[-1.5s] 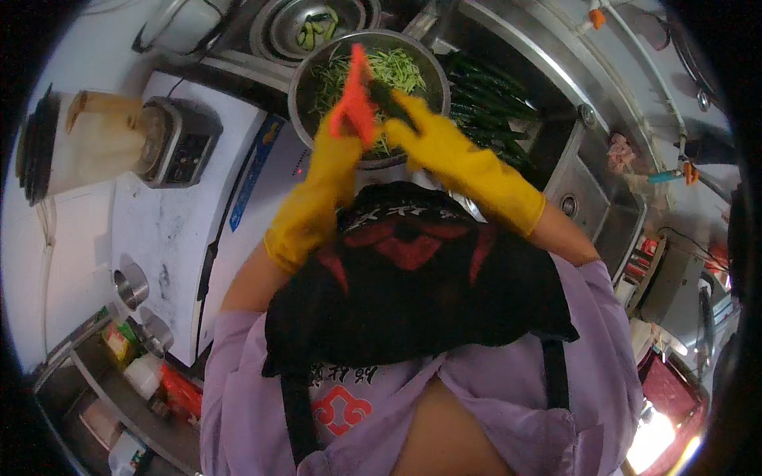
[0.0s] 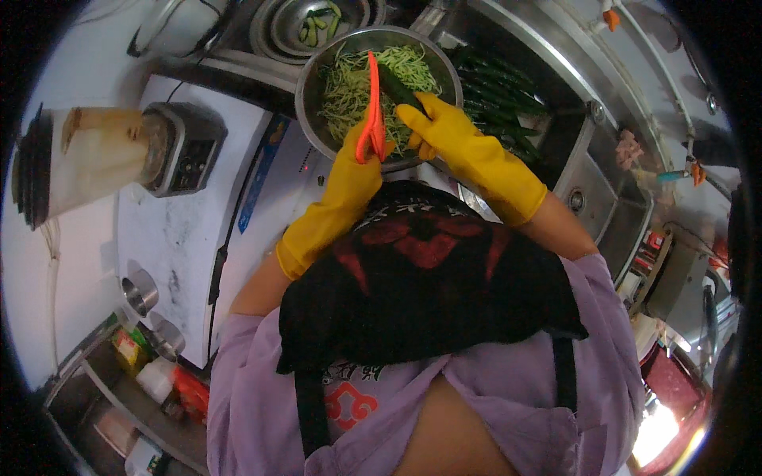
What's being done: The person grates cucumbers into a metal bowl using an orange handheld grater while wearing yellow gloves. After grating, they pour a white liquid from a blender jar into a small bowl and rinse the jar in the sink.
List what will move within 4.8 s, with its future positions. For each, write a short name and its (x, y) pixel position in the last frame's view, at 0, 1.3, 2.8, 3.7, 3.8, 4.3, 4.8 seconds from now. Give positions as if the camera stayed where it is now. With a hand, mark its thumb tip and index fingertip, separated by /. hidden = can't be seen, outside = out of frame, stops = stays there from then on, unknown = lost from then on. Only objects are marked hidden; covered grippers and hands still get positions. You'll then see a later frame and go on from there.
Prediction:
orange handheld grater: (374, 107) (382, 102) (387, 97) (377, 98) (375, 93) (404, 113) (365, 89)
green cucumber: (401, 92) (410, 91) (411, 90) (431, 94) (436, 93) (429, 87) (408, 102)
left hand: (385, 148)/(377, 118) (386, 141)/(379, 117) (387, 148)/(388, 117) (367, 151)/(370, 109) (368, 144)/(369, 103) (388, 153)/(394, 136) (372, 124)/(365, 95)
right hand: (400, 114)/(404, 103) (410, 108)/(407, 104) (423, 109)/(417, 112) (434, 108)/(420, 91) (438, 101)/(424, 90) (432, 88)/(417, 104) (415, 105)/(406, 102)

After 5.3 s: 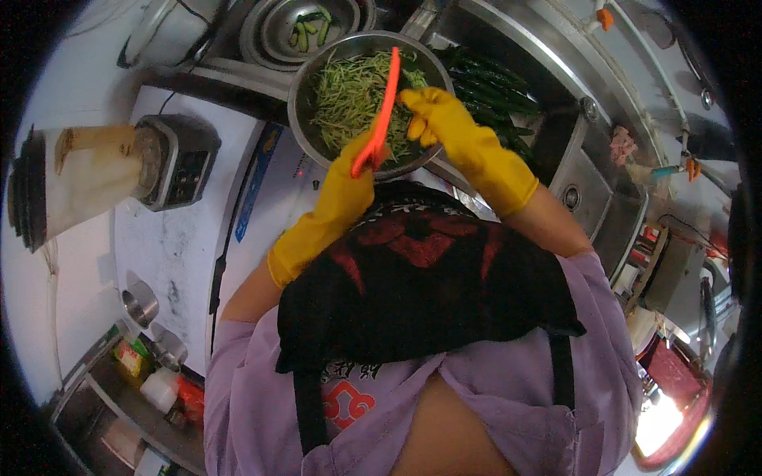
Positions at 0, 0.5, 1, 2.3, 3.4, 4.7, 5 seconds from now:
orange handheld grater: (383, 113) (356, 100) (375, 106) (330, 112) (323, 109) (294, 118) (302, 113)
green cucumber: (406, 86) (377, 97) (395, 94) hidden hidden hidden hidden
green cucumber: hidden hidden hidden (499, 115) (541, 110) (593, 60) (545, 44)
left hand: (372, 162)/(376, 130) (355, 145)/(356, 115) (366, 154)/(372, 128) (323, 157)/(320, 134) (319, 160)/(311, 123) (296, 173)/(286, 144) (301, 163)/(292, 132)
right hand: (404, 92)/(399, 105) (384, 140)/(380, 134) (393, 111)/(393, 125) (488, 118)/(489, 113) (555, 104)/(540, 92) (598, 51)/(589, 39) (551, 31)/(553, 25)

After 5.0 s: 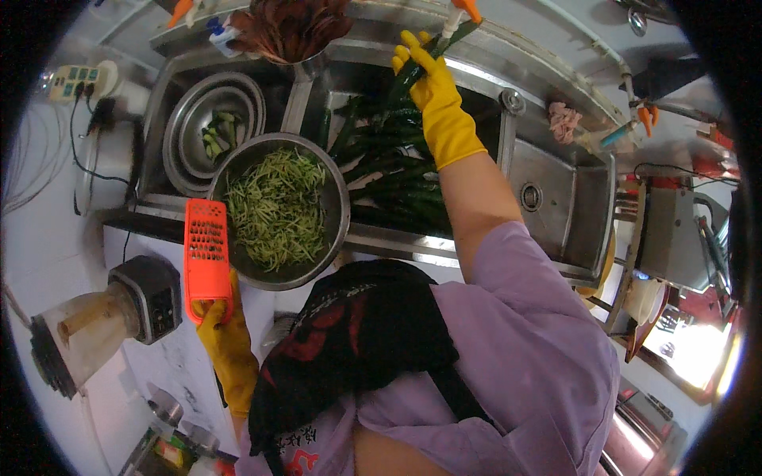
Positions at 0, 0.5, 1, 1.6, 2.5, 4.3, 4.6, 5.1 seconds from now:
orange handheld grater: (208, 258) (209, 256) (210, 254) (208, 262) (211, 271) (267, 229) (257, 239) (243, 244)
green cucumber: (423, 62) (430, 57) (427, 48) (490, 72) (379, 166) (316, 270) (323, 269) (298, 272)
left hand: (221, 303)/(208, 276) (222, 302)/(208, 274) (223, 300)/(209, 275) (222, 306)/(211, 280) (235, 292)/(215, 279) (294, 260)/(286, 239) (292, 271)/(281, 243) (271, 272)/(254, 238)
right hand: (421, 44)/(424, 33) (432, 41)/(425, 39) (431, 37)/(422, 30) (462, 83)/(465, 79) (390, 194)/(388, 161) (304, 274)/(309, 243) (301, 260)/(309, 230) (324, 303)/(326, 266)

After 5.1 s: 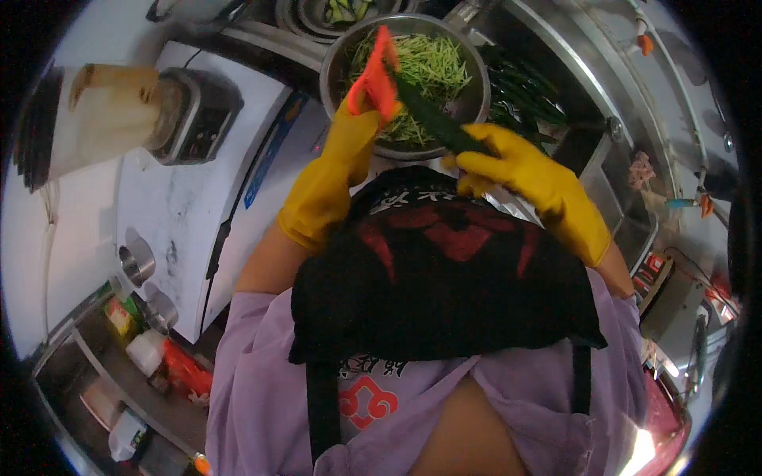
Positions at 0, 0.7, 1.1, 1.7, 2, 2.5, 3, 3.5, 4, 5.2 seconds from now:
orange handheld grater: (376, 76) (405, 88) (404, 87) (382, 70) (420, 90) (436, 94) (411, 78) (410, 96) (415, 91) (416, 93)
green cucumber: (438, 121) (444, 102) (443, 109) (433, 104) (456, 83) (465, 114) (443, 110) (462, 89) (431, 80) (434, 67)
left hand: (393, 114)/(387, 78) (406, 131)/(411, 114) (397, 130)/(404, 111) (386, 108)/(384, 70) (408, 130)/(405, 105) (424, 138)/(430, 119) (413, 132)/(424, 111) (405, 141)/(403, 102) (413, 142)/(412, 105) (398, 138)/(403, 108)
right hand: (467, 156)/(458, 134) (450, 105)/(437, 110) (445, 111)/(432, 116) (458, 133)/(446, 126) (462, 102)/(456, 111) (465, 104)/(458, 117) (451, 108)/(457, 128) (464, 85)/(456, 89) (450, 93)/(443, 106) (445, 77)/(437, 81)

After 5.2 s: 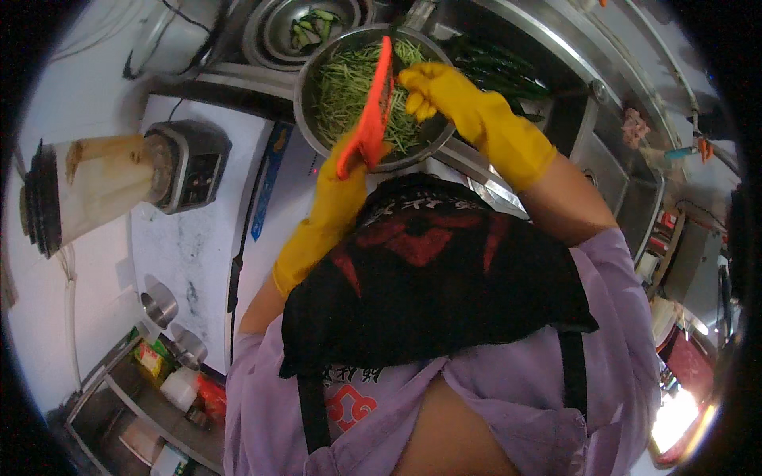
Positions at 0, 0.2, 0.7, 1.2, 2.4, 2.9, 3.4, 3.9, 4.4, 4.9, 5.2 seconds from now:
orange handheld grater: (374, 107) (348, 90) (363, 94) (334, 110) (330, 93) (304, 110) (300, 111) (300, 112) (299, 125) stops
green cucumber: (400, 71) (369, 89) (383, 88) hidden (312, 14) stops
green cucumber: hidden hidden hidden hidden (613, 32) (570, 46) (596, 32) (567, 21) (572, 14) (413, 73) (468, 104)
left hand: (366, 154)/(365, 124) (357, 130)/(354, 105) (366, 148)/(363, 113) (332, 167)/(322, 135) (329, 148)/(318, 114) (305, 164)/(299, 135) (304, 162)/(294, 129) (305, 162)/(293, 121) (306, 174)/(288, 134) (311, 165)/(297, 137) (320, 156)/(307, 138)
right hand: (399, 84)/(395, 89) (386, 134)/(382, 125) (386, 113)/(385, 119) outside (603, 7)/(605, 5) (590, 21)/(577, 13) (612, 24)/(608, 20) (559, 19)/(564, 8) (600, 47)/(577, 10) (435, 95)/(427, 75) (473, 121)/(465, 96)

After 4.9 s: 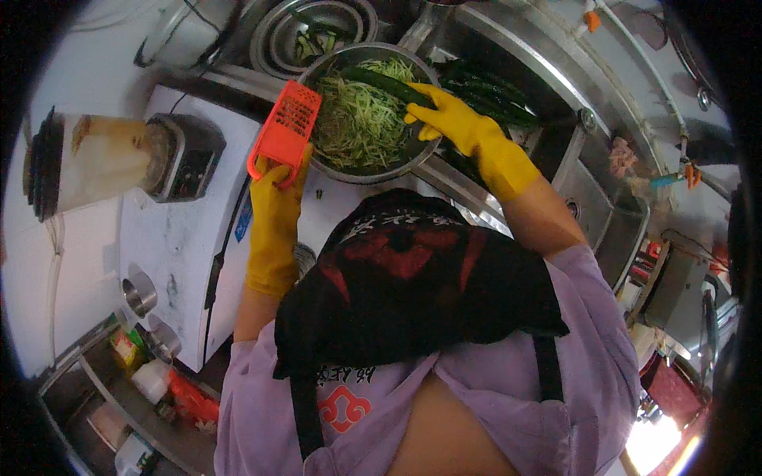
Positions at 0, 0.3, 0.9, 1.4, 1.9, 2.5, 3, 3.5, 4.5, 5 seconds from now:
orange handheld grater: (286, 131) (290, 132) (329, 116) (338, 111) (342, 112) (334, 103) (346, 105) (358, 114) (369, 111) (345, 100)
green cucumber: (399, 90) (448, 123) (381, 139) (386, 124) (387, 136) (397, 144) (403, 148) (425, 115) (398, 123) (367, 133)
left hand: (295, 169)/(285, 142) (304, 161)/(294, 144) (339, 155)/(337, 133) (360, 145)/(352, 117) (366, 151)/(359, 121) (357, 136)/(354, 110) (368, 144)/(368, 119) (354, 155)/(357, 115) (369, 141)/(370, 118) (358, 142)/(361, 113)
right hand: (417, 112)/(413, 93) (451, 139)/(447, 115) (401, 175)/(392, 130) (382, 149)/(389, 117) (385, 151)/(389, 124) (418, 156)/(415, 145) (403, 138)/(400, 142) (411, 113)/(407, 99) (398, 110)/(393, 138) (373, 119)/(370, 135)

